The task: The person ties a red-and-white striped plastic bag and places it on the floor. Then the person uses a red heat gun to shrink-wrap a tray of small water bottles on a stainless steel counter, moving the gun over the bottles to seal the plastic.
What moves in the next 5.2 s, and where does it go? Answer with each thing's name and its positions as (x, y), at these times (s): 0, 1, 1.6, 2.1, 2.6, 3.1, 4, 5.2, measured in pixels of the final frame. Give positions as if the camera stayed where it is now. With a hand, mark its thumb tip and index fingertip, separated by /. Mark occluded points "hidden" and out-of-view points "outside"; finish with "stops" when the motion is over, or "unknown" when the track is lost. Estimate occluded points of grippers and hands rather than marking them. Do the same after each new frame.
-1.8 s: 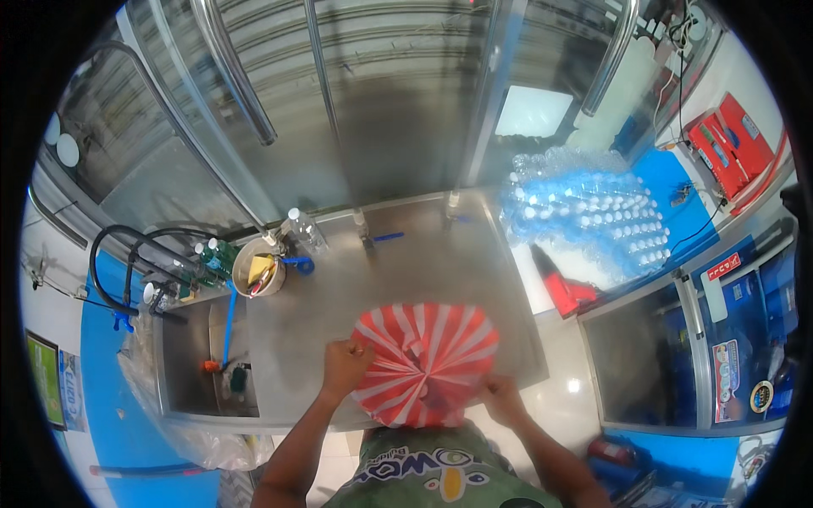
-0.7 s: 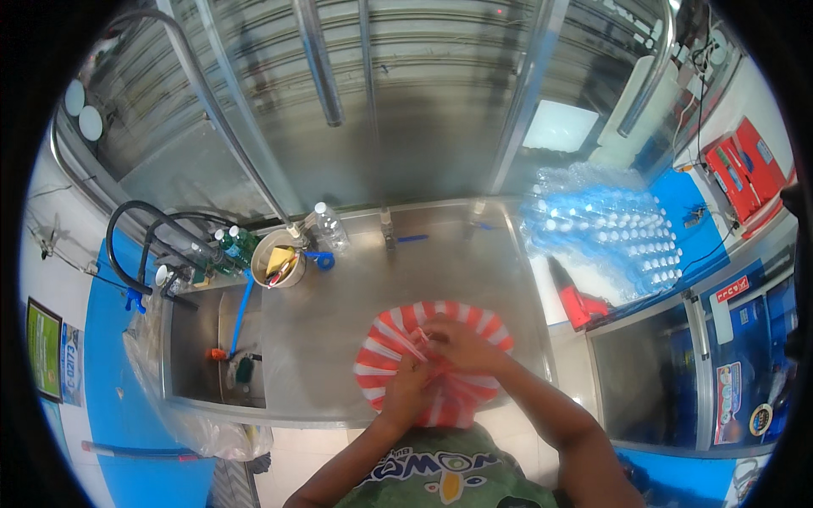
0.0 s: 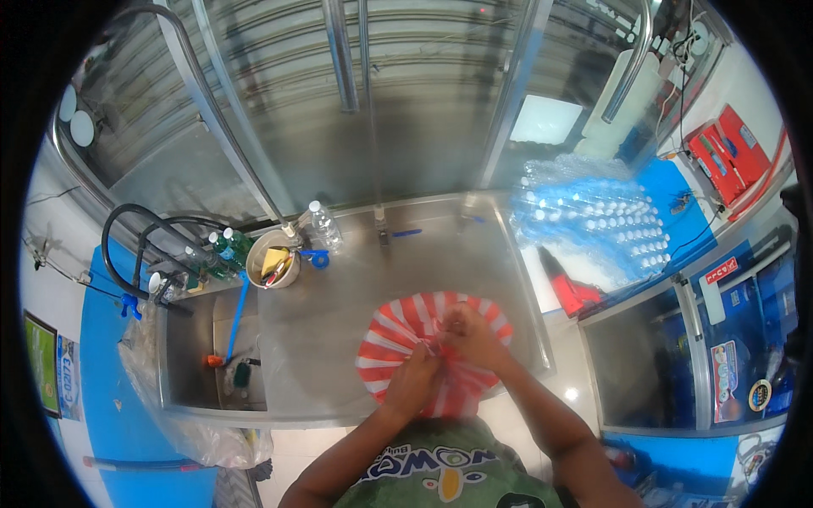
left hand: (442, 371)/(441, 361) (417, 361)/(418, 347) (440, 322)/(444, 320) (439, 342)/(435, 326) (431, 352)/(432, 344) (433, 355)/(435, 349) (438, 351)/(438, 351) (437, 340)/(436, 340)
right hand: (442, 333)/(442, 321) (449, 339)/(448, 348) (433, 351)/(432, 348) (436, 347)/(437, 351) (441, 351)/(445, 336) (444, 356)/(445, 335) (444, 369)/(443, 356) (458, 376)/(464, 363)

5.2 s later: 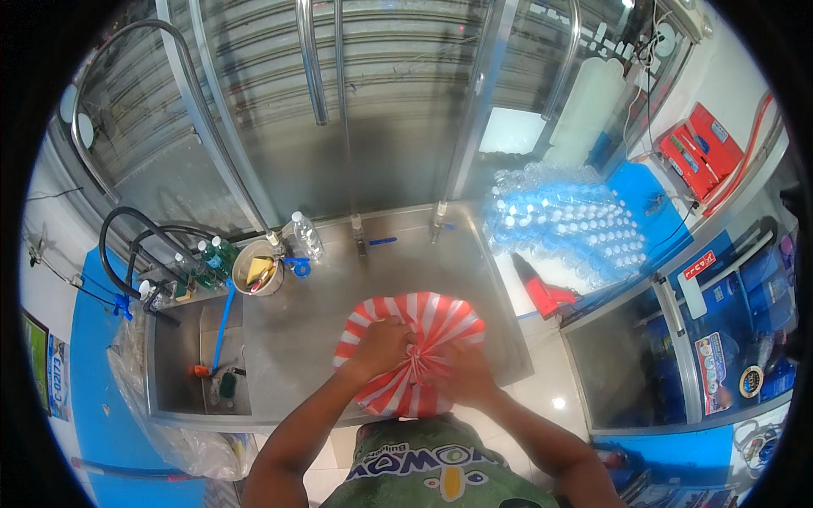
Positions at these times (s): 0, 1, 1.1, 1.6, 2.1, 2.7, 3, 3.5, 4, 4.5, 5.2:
red-and-white striped plastic bag: (410, 352) (400, 356) (400, 356) (405, 357) (388, 377) (335, 453) (277, 499) outside outside outside hidden
left hand: (411, 340)/(410, 340) (410, 387)/(395, 358) (409, 388)/(395, 359) (405, 389)/(357, 387) (352, 407)/(354, 399) (324, 448)/(331, 429) (281, 498)/(283, 471) outside outside outside unknown
right hand: (432, 373)/(438, 362) (415, 366)/(420, 344) (419, 364)/(423, 343) (424, 366)/(428, 351) (412, 348)/(422, 346) (360, 441)/(374, 440) (284, 489)/(300, 486) outside outside unknown

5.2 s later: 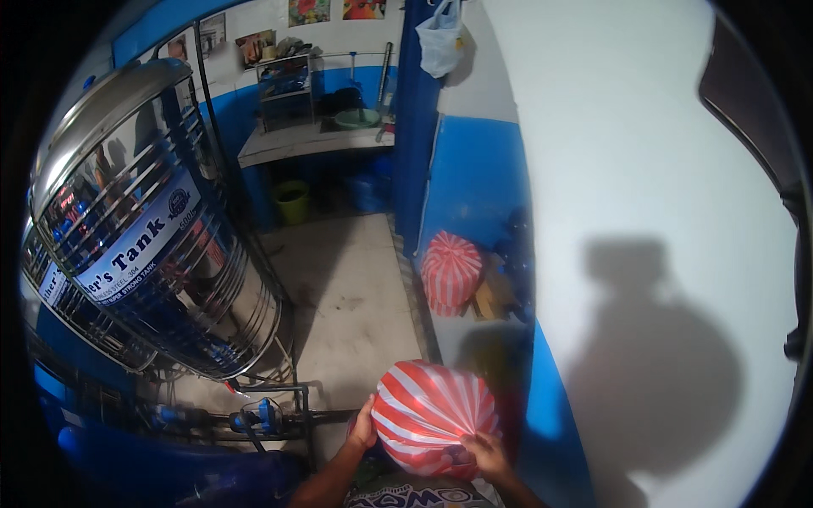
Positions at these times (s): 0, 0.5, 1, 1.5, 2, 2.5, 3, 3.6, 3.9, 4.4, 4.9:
red-and-white striped plastic bag: (434, 418) (430, 325) (433, 266) (457, 254) (460, 252) (461, 255) (459, 250) (455, 245) (448, 236) hidden hidden
left hand: (370, 393)/(390, 392) (391, 310)/(405, 319) (409, 274)/(403, 286) (442, 262)/(426, 274) (445, 255)/(435, 265) (442, 264)/(430, 276) (452, 258)/(440, 275) (453, 256)/(436, 253) (423, 263)/(421, 257) (307, 349)/(300, 358) (331, 471)/outside
right hand: (461, 439)/(458, 445) (450, 342)/(447, 348) (450, 268)/(449, 274) (471, 249)/(470, 255) (470, 253)/(471, 258) (466, 265)/(471, 267) (474, 251)/(474, 254) (467, 255)/(474, 253) (420, 256)/(419, 241) (369, 295)/(363, 296) (318, 326)/(311, 333)

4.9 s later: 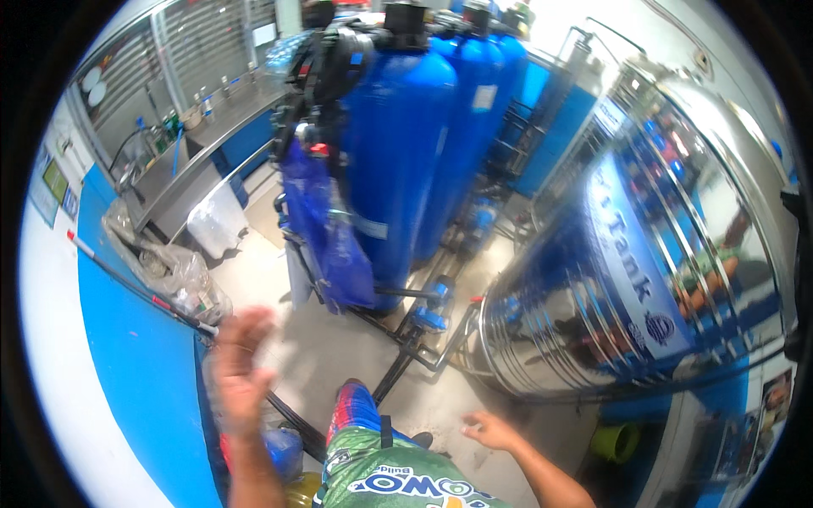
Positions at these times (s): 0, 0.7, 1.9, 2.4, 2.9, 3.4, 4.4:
left hand: (262, 375)/(236, 323) (79, 188)/(61, 125) (220, 222)/(222, 222) (244, 185)/(249, 186) (274, 140)/(277, 142) (302, 119)/(305, 122) (307, 82)/(305, 86)
right hand: (460, 435)/(462, 422) (373, 380)/(377, 378) (253, 215)/(255, 222) (249, 178)/(255, 184) (295, 138)/(298, 143) (323, 116)/(324, 120) (350, 81)/(348, 87)

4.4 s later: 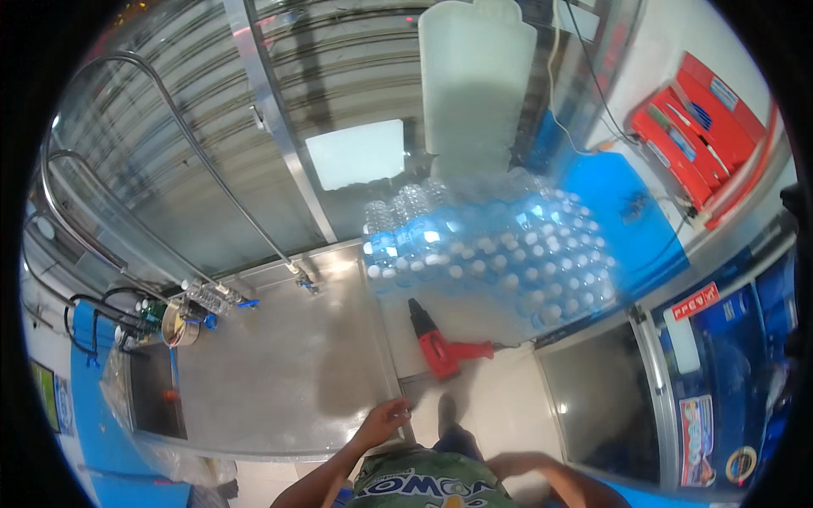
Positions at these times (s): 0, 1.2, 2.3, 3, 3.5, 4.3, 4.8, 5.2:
red heat gun: (438, 348) (451, 368) (448, 389) (354, 405) (349, 404) (345, 397) (331, 384) (377, 395)
small water bottle with white cap: (380, 278) (387, 262) (316, 333) (294, 386) (291, 378) (278, 364) (246, 349) (239, 347)
left hand: (409, 415)/(407, 400) (418, 278)/(428, 259) (297, 338)/(294, 322) (278, 392)/(287, 381) (284, 376)/(280, 366) (280, 364)/(269, 350) (248, 346)/(234, 335) (340, 302)/(337, 280)
right hand: (485, 479)/(476, 473) (464, 387)/(460, 367) (457, 421)/(450, 410) (380, 431)/(376, 427) (379, 430)/(375, 426) (370, 421)/(370, 417) (354, 412)/(354, 408) (386, 423)/(386, 419)

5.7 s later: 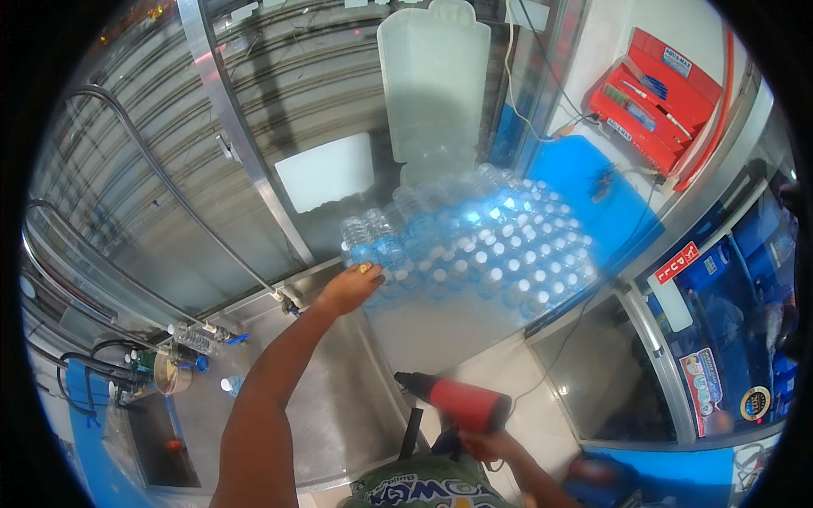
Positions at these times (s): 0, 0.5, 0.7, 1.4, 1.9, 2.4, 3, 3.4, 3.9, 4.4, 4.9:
red heat gun: (462, 403) (449, 387) (425, 395) (385, 414) (386, 415) (375, 413) (382, 414) (420, 407) (479, 389) (478, 369) (420, 384)
small water bottle with white cap: (370, 284) (304, 279) (292, 354) (296, 388) (292, 386) (288, 386) (263, 384) stops
small water bottle with white cap: hidden hidden hidden hidden hidden hidden hidden (389, 280) (392, 270) (341, 239) (314, 373)
left hand: (371, 286)/(379, 279) (285, 289)/(277, 274) (280, 343)/(272, 333) (300, 386)/(292, 373) (298, 384)/(282, 378) (290, 390)/(286, 373) (263, 386)/(251, 368) (344, 327)/(336, 295) (390, 276)/(404, 266) (326, 258)/(321, 241) (305, 373)/(297, 359)
right hand: (459, 432)/(455, 427) (445, 424)/(441, 413) (424, 431)/(421, 422) (388, 444)/(387, 436) (389, 447)/(387, 439) (380, 445)/(378, 437) (387, 443)/(386, 436) (422, 436)/(418, 428) (476, 420)/(472, 412) (479, 401)/(474, 393) (428, 415)/(423, 407)

